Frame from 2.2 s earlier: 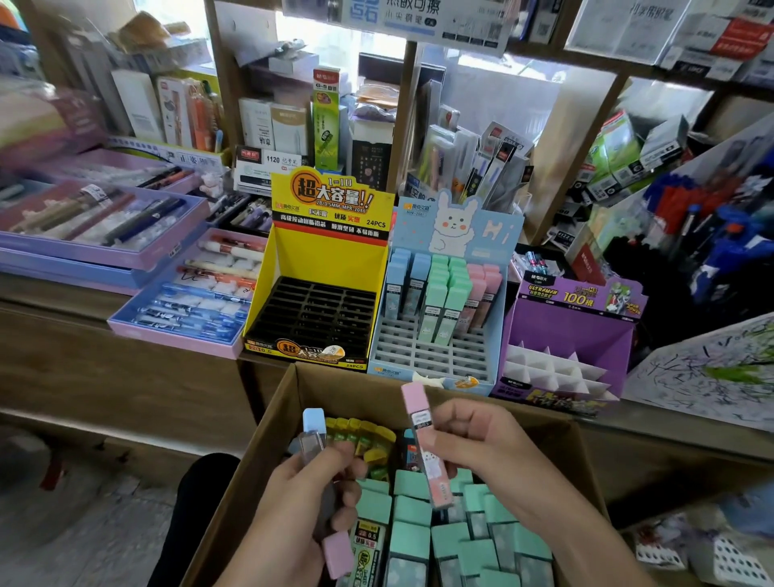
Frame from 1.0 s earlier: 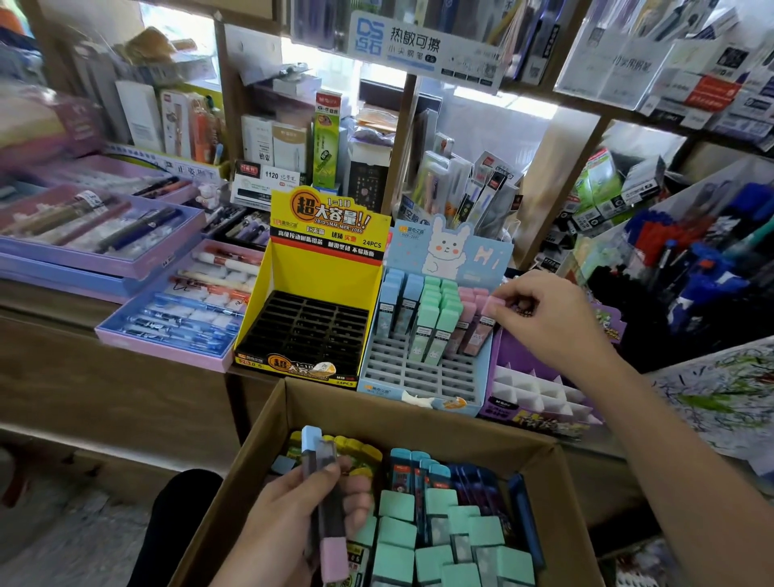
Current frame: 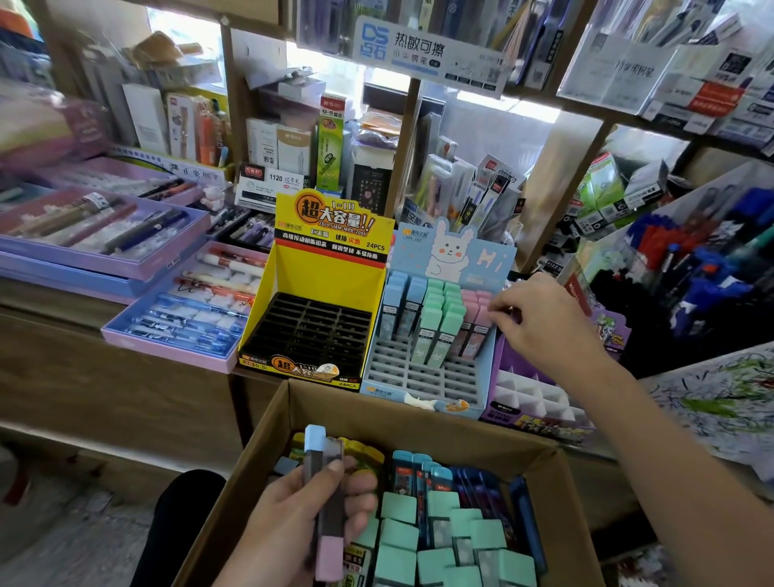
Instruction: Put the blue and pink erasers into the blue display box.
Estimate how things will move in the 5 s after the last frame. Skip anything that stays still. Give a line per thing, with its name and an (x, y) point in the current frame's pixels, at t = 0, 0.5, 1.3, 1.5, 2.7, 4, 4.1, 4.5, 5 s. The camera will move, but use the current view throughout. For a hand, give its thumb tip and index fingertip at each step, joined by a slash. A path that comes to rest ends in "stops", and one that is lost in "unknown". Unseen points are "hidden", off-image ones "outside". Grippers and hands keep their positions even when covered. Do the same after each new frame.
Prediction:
pink eraser stick: (330, 512) (334, 515) (397, 472) (390, 464) (484, 360) (462, 337) stops
blue-capped eraser stick: (312, 484) (322, 483) (326, 495) (312, 491) (324, 497) (324, 496) (325, 497) (329, 479) (370, 387)
left hand: (346, 468)/(361, 468) (350, 468)/(365, 471) (375, 502)/(369, 490) (358, 494)/(356, 476) (331, 453)/(364, 474) (330, 452)/(360, 478) (332, 452)/(360, 476) (340, 439)/(367, 458) (376, 366)/(400, 368)
right hand: (493, 310)/(491, 313) (428, 417)/(423, 415) (435, 436)/(418, 443) (431, 446)/(427, 440) (491, 341)/(488, 341) (470, 319)/(474, 320) (471, 324)/(473, 318) (461, 428)/(459, 414) (447, 516)/(446, 500)

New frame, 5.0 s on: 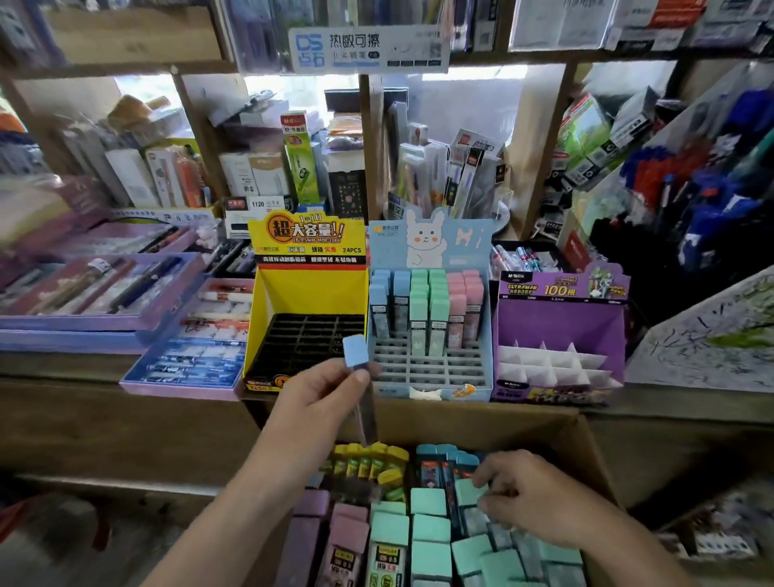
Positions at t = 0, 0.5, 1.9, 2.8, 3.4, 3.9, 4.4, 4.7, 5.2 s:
blue-capped eraser stick: (362, 390) (372, 316) (397, 307) (400, 313) stops
left hand: (361, 369)/(385, 366) (380, 306)/(384, 303) (396, 290)/(396, 275) (400, 290)/(397, 283) (375, 351)/(382, 331) outside/(348, 569) outside outside outside
right hand: (473, 502)/(471, 486) (477, 499)/(476, 485) (479, 497)/(478, 486) (479, 499)/(478, 486) (477, 498)/(471, 481) outside/(420, 586) outside outside outside

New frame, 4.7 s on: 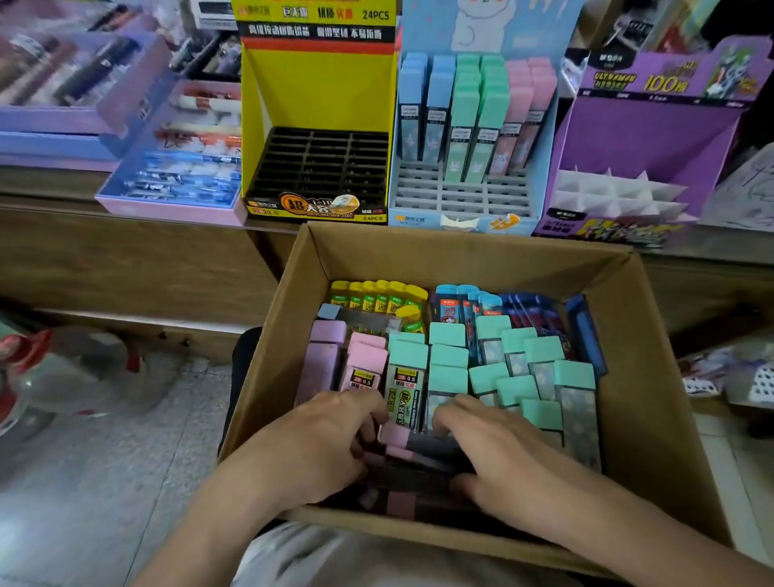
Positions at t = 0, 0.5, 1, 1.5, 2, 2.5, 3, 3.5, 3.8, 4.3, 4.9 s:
pink eraser stick: hidden hidden hidden (453, 406) (437, 348) (418, 361) (428, 360) (457, 336) (462, 314) (518, 233) (548, 113)
pink eraser stick: hidden hidden hidden (416, 403) (402, 335) (392, 332) (393, 343) (400, 345) (397, 336) (387, 320) (382, 309)
pink eraser stick: hidden hidden hidden hidden (406, 341) (392, 350) (393, 354) (385, 345) (379, 338) (362, 319) (358, 307)
left hand: (362, 463)/(392, 426) (383, 461)/(400, 440) (394, 476)/(401, 458) (402, 403)/(403, 357) (420, 324)/(441, 313) (408, 323)/(421, 314) (411, 332)/(418, 321) (417, 335)/(418, 328) (411, 324)/(408, 324) (401, 309)/(404, 302) (382, 280)/(394, 280)
right hand: (457, 477)/(434, 441) (421, 499)/(422, 466) (428, 490)/(422, 470) (429, 430)/(411, 406) (406, 361)/(397, 310) (414, 335)/(401, 311) (436, 322)/(427, 319) (449, 311)/(432, 303) (471, 293)/(441, 284) (542, 200)/(532, 199) (566, 90)/(565, 82)

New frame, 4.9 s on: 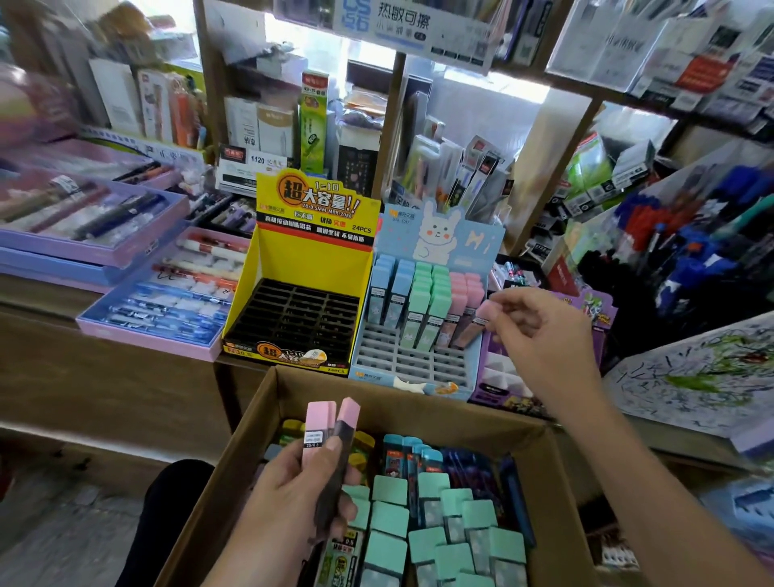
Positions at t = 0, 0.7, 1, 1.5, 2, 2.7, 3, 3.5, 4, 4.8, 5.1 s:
pink eraser stick: (335, 466) (336, 467) (341, 466) (373, 460) (383, 456) (477, 329) (475, 331) (457, 329) stops
pink eraser stick: (312, 462) (314, 464) (318, 463) (333, 466) (327, 469) (325, 473) (326, 476) (328, 476) (334, 475) (367, 480) (390, 449)
pink eraser stick: (327, 460) (328, 459) (330, 460) (349, 470) (343, 470) (316, 466) (315, 467) (317, 468) (321, 466) (345, 473) (333, 475)
left hand: (339, 438)/(349, 436) (339, 447)/(356, 436) (340, 446)/(357, 435) (385, 480)/(376, 459) (357, 440)/(366, 456) (335, 456)/(348, 452) (335, 457)/(346, 451) (336, 457)/(348, 445) (343, 457)/(350, 447) (377, 467)/(379, 460) (346, 460)/(366, 461)
right hand: (489, 307)/(487, 302) (485, 304)/(483, 298) (487, 303)/(484, 298) (399, 432)/(386, 435) (412, 420)/(401, 418) (504, 313)/(499, 306) (493, 313)/(495, 305) (471, 309)/(472, 298) (466, 310)/(463, 300) (396, 435)/(384, 440) (424, 420)/(416, 413)

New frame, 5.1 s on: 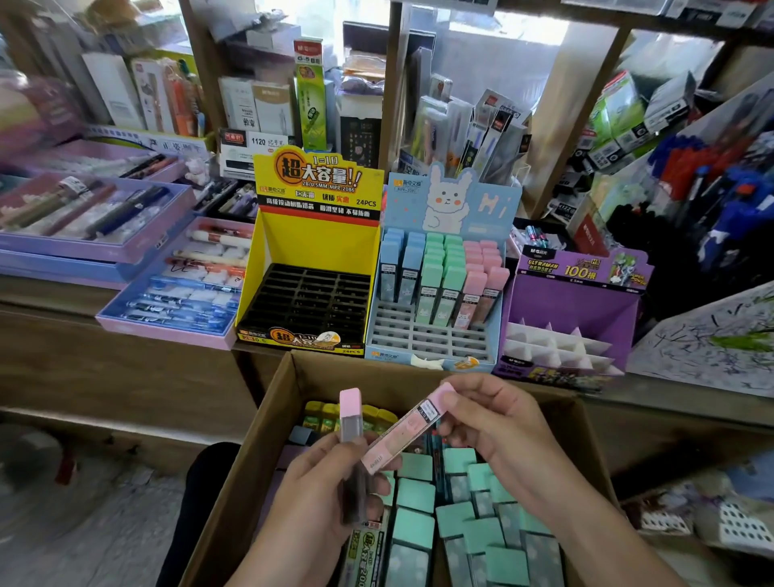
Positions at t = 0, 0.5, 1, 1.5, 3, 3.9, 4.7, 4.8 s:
pink eraser stick: (409, 428) (439, 399) (509, 298) (494, 301) (504, 310) hidden hidden hidden
pink eraser stick: (353, 456) (349, 458) (351, 456) (353, 456) (409, 404) (482, 303) (491, 310) (491, 311)
left hand: (365, 441)/(385, 441) (363, 442)/(380, 444) (361, 441)/(388, 447) (364, 443)/(388, 441) (422, 396)/(405, 400) (478, 305)/(476, 299) (482, 320)/(482, 315) (467, 325)/(468, 313)
right hand: (443, 398)/(434, 391) (477, 366)/(466, 362) (529, 281)/(528, 274) (512, 279)/(519, 272) (477, 469)/(479, 466) (480, 474)/(482, 459) (480, 467)/(479, 450) (480, 464)/(479, 447)

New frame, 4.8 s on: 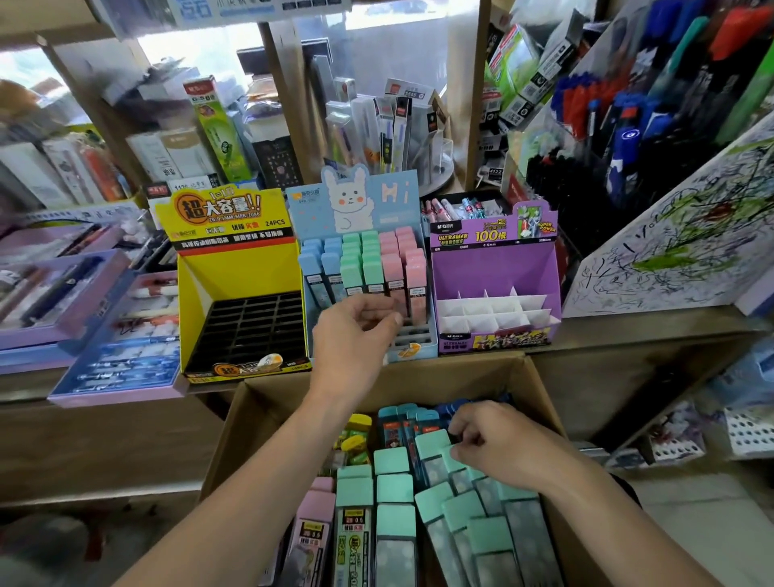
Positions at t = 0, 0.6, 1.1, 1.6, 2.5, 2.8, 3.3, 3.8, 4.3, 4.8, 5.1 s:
bunch of pink and green eraser sticks: hidden hidden hidden hidden outside outside outside (338, 550) (281, 522) (234, 533) (224, 533)
left hand: (396, 314)/(394, 302) (289, 547)/(296, 511) outside/(288, 584) outside outside outside outside (330, 542)/(315, 499) (281, 486)/(310, 489) (249, 499)/(250, 492) (245, 498)/(249, 503)
right hand: (447, 444)/(446, 427) (367, 533)/(360, 509) outside outside outside outside outside (357, 531)/(341, 534) (296, 511)/(294, 506) (329, 475)/(313, 467) (315, 459)/(317, 451)

